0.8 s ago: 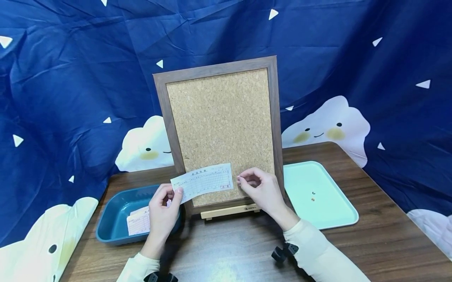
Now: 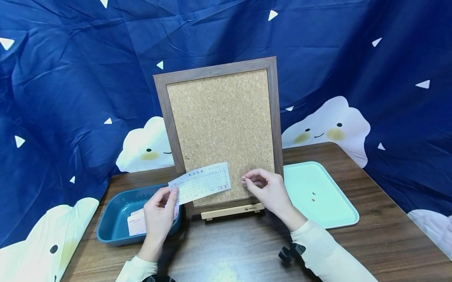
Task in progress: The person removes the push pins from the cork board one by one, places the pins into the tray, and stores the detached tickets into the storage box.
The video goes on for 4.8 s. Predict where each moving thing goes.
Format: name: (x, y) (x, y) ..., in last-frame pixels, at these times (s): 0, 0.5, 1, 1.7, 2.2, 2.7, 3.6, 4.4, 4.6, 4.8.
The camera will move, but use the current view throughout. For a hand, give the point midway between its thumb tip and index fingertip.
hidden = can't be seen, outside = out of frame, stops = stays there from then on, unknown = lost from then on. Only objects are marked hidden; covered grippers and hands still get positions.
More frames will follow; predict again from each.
white paper ticket: (201, 183) (197, 183) (192, 183) (186, 185) (180, 187) (175, 189) (165, 193) (155, 197) (152, 198) (150, 200)
small push pin: (244, 181) (247, 180) (253, 179) (262, 178) (269, 179) (278, 178) (292, 177) (302, 176) (305, 177) (308, 177)
left hand: (183, 190) (178, 188) (173, 188) (167, 190) (160, 193) (154, 195) (143, 198) (133, 201) (129, 202) (128, 203)
right hand: (250, 180) (254, 179) (260, 178) (268, 176) (275, 177) (284, 176) (299, 174) (310, 174) (313, 175) (316, 175)

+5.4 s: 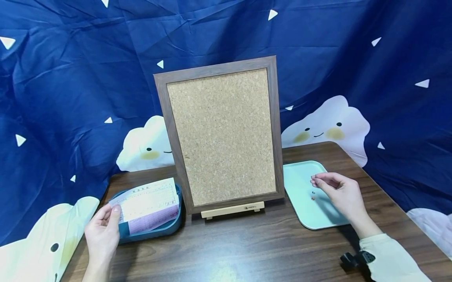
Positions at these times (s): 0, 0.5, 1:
small push pin: (313, 180) (314, 184) (318, 189)
right hand: (320, 178) (322, 182) (325, 187)

